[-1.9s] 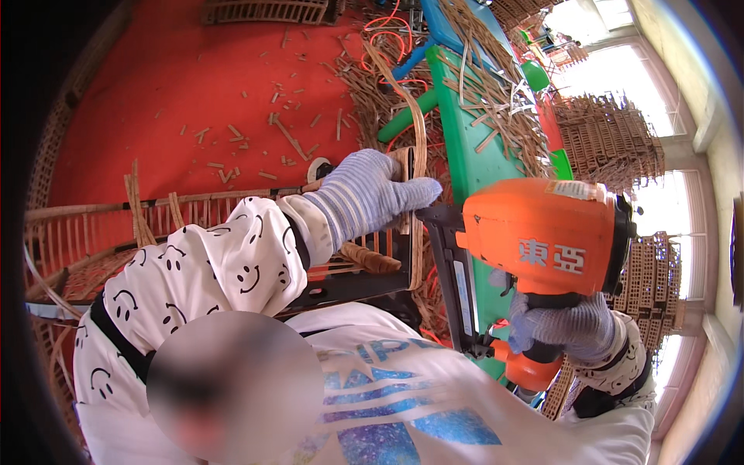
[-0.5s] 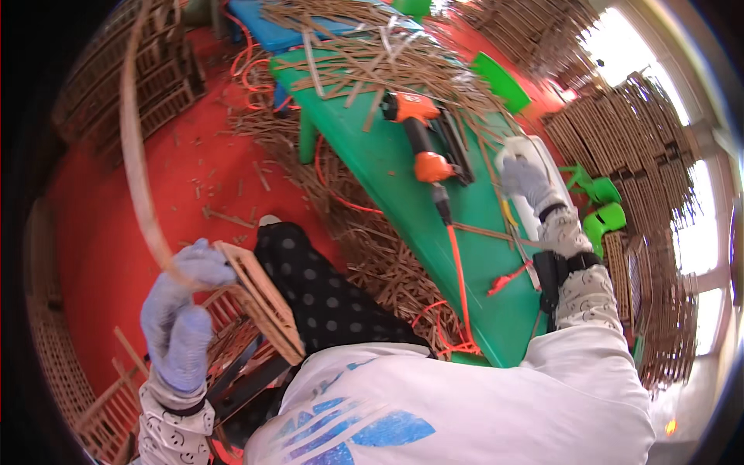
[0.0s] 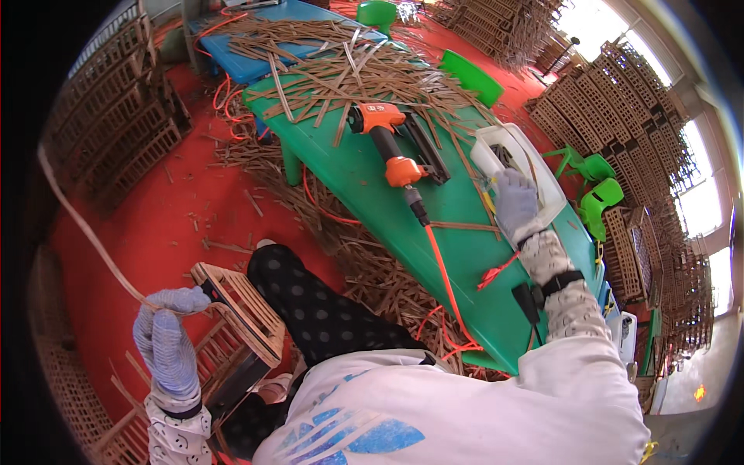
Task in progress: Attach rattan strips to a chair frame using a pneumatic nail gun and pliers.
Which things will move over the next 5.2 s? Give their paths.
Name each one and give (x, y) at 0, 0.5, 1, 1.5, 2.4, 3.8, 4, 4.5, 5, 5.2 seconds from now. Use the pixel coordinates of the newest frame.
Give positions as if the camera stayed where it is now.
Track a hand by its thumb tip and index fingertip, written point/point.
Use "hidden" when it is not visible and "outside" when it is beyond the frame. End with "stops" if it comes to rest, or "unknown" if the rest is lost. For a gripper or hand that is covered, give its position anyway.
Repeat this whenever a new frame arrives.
orange pneumatic nail gun: (389, 139) (389, 139) (389, 139) (389, 139) (389, 139) (389, 139) (375, 131) (328, 205) (292, 385) (294, 374)
yellow-handled pliers: (485, 195) (271, 177) (209, 296) (278, 208) (256, 281) hidden hidden hidden hidden hidden
black metal chair frame with woven rattan: (221, 355) (157, 414) (155, 415) (150, 417) (156, 411) (165, 396) (165, 395) (173, 401) (183, 405) (183, 404)
long brown rattan strip: (99, 246) (149, 370) (168, 359) (154, 399) (84, 251) (168, 256) (179, 260) (179, 250) stops
left hand: (162, 316)/(183, 303) (202, 317)/(199, 262) (211, 323)/(220, 295) (194, 296)/(191, 288) (185, 312)/(197, 306) (213, 300)/(220, 310) (222, 309)/(229, 313) (224, 302)/(229, 298) (227, 295)/(227, 302) (226, 293)/(224, 300)
right hand: (500, 190)/(503, 181) (333, 173)/(333, 150) (230, 352)/(159, 286) (289, 243)/(286, 199) (286, 280)/(256, 245) (383, 162)/(405, 128) (384, 150)/(400, 117) (450, 191)/(418, 161) (448, 383)/(381, 326) (440, 372)/(386, 329)

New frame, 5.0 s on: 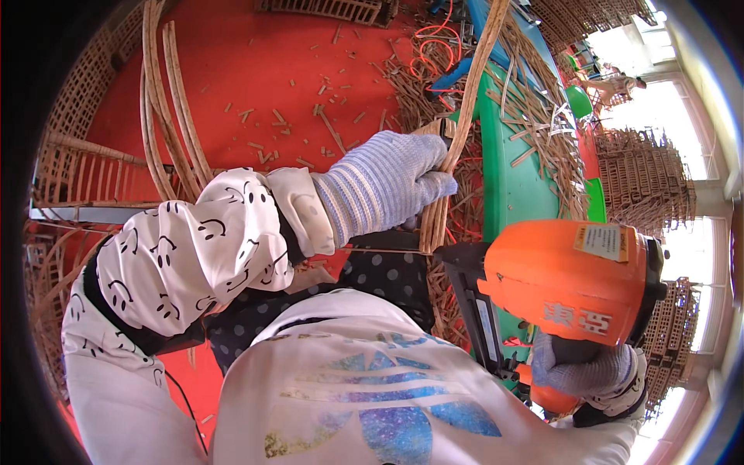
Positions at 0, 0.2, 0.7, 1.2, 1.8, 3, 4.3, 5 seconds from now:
orange pneumatic nail gun: (558, 305) (556, 299) (549, 295) (546, 275) (564, 250) (549, 230) stops
black metal chair frame with woven rattan: (238, 203) (236, 203) (239, 206) (239, 197) (247, 194) (298, 139) (314, 146) (303, 155)
long brown rattan strip: (466, 110) (464, 109) (466, 110) (464, 102) (412, 206) (418, 130) (416, 130) (408, 158)
left hand: (452, 182)/(430, 182) (453, 180)/(429, 178) (453, 181)/(429, 179) (457, 174)/(434, 169) (417, 179)/(379, 186) (347, 150)/(379, 143) (407, 165)/(396, 151) (402, 180)/(398, 164)
right hand: (545, 378)/(536, 312) (541, 368)/(531, 317) (540, 346)/(526, 323) (540, 352)/(536, 299) (553, 267)/(557, 254) (440, 131)/(431, 141) (446, 120)/(426, 132) (437, 121)/(423, 134)

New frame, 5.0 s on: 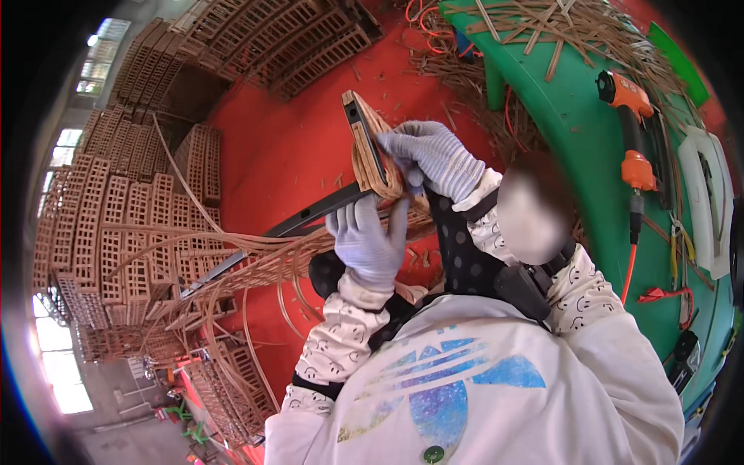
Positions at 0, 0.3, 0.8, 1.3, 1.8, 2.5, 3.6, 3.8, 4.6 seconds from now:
black metal chair frame with woven rattan: (296, 244) (288, 244) (291, 230) (315, 235) (305, 249) (299, 257) (296, 262) (294, 265) (296, 274)
long brown rattan strip: (387, 180) hidden hidden hidden hidden (366, 236) (452, 226) (452, 235) (387, 170)
left hand: (399, 199)/(380, 193) (315, 203)/(309, 179) (364, 196)/(372, 167) (387, 201)/(396, 167) (365, 206)/(377, 194) (373, 211)/(385, 170) (419, 202)/(379, 184) (424, 202)/(379, 187) (417, 213)/(395, 177)
right hand: (381, 133)/(388, 149) (397, 180)/(389, 147) (394, 191)/(388, 127) (421, 195)/(427, 136) (415, 227)/(398, 185) (372, 241)/(376, 239) (462, 195)/(450, 217) (472, 230)/(460, 249) (310, 130)/(337, 148)

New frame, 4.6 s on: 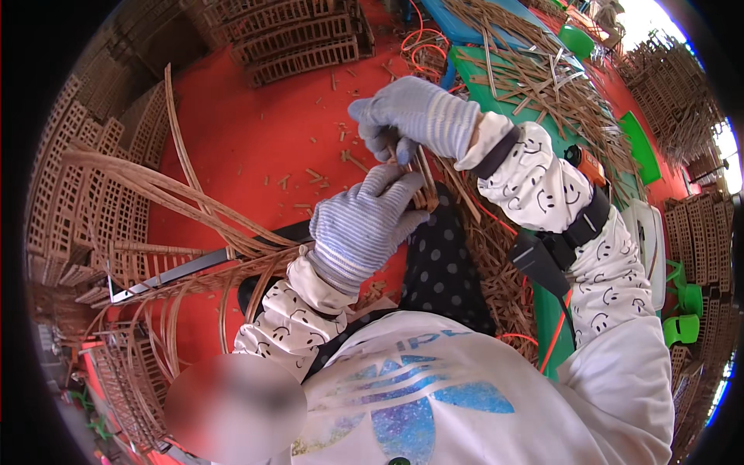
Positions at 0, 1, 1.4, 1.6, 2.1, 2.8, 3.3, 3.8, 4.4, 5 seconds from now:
black metal chair frame with woven rattan: (279, 256) (310, 254) (309, 253) (310, 250) (306, 245) (289, 254) (272, 262) (263, 263) (259, 228) (254, 220)
long brown rattan strip: (407, 174) hidden hidden hidden (412, 223) (393, 275) (418, 294) (451, 155) (412, 86) (407, 143)
left hand: (422, 219)/(414, 183) (430, 194)/(410, 206) (433, 196)/(422, 199) (428, 196)/(420, 195) (414, 190)/(406, 192) (415, 204)/(412, 205) (398, 237)/(385, 209) (416, 223)/(394, 209) (402, 162)/(376, 145) (395, 166)/(374, 148)
right hand: (349, 112)/(365, 138) (425, 266)/(431, 231) (424, 270)/(421, 229) (421, 255)/(417, 218) (414, 245)/(409, 256) (399, 303)/(410, 286) (403, 266)/(405, 272) (447, 217)/(452, 222) (411, 123)/(390, 132) (430, 163)/(421, 206)

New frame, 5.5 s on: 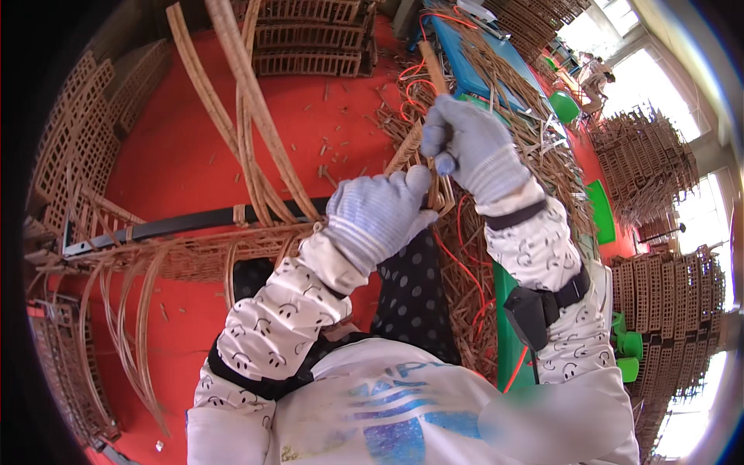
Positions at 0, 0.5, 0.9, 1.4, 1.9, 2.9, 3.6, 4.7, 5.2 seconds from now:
black metal chair frame with woven rattan: (256, 235) (273, 232) (302, 230) (305, 231) (299, 234) (297, 239) (293, 235) (256, 279) (280, 276)
long brown rattan strip: (438, 99) (427, 125) (428, 221) (416, 219) (414, 241) (409, 291) (439, 289) (429, 202) (447, 191)
left hand: (427, 218)/(413, 182) (426, 218)/(424, 187) (423, 207)/(413, 195) (434, 204)/(425, 205) (438, 205)/(421, 206) (434, 206)/(428, 206) (417, 218)/(402, 219) (411, 288)/(402, 258) (427, 272)/(400, 257)
right hand: (443, 101)/(438, 126) (434, 105)/(439, 99) (435, 248)/(444, 221) (419, 257)/(433, 222) (404, 257)/(422, 223) (435, 290)/(433, 256) (427, 294)/(426, 279) (421, 199)/(417, 223) (445, 187)/(434, 192)

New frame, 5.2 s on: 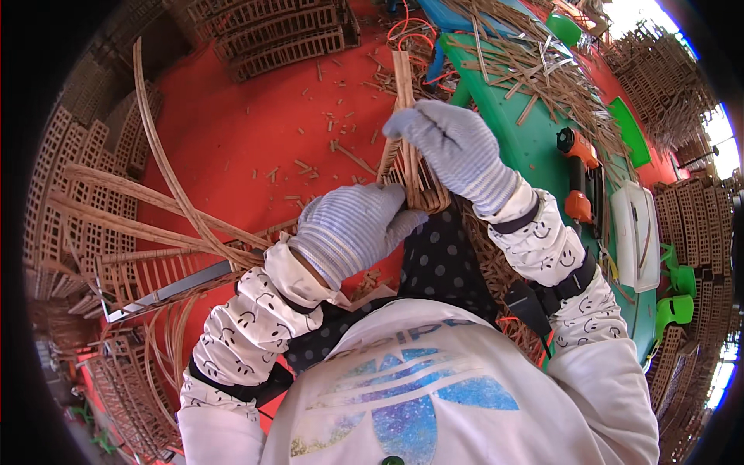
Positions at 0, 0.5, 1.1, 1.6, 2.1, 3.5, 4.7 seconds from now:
orange pneumatic nail gun: (579, 173) (579, 173) (576, 164) (546, 231) (488, 286) (589, 183) (590, 178)
black metal chair frame with woven rattan: (267, 256) (294, 249) (296, 241) (291, 263) (289, 269) (281, 254) (381, 234)
long brown rattan strip: (408, 128) (388, 141) (410, 158) (411, 158) (414, 157) (399, 156) (369, 135)
left hand: (416, 221)/(387, 210) (418, 204)/(402, 225) (424, 221)/(396, 244) (427, 214)/(404, 235) (435, 223)/(409, 236) (413, 210)/(404, 230) (379, 201)/(373, 209)
right hand: (399, 124)/(398, 133) (564, 171)/(579, 158) (576, 174)/(591, 166) (612, 270)/(588, 232) (557, 329)/(543, 285) (582, 194)/(586, 185) (598, 354)/(616, 347)

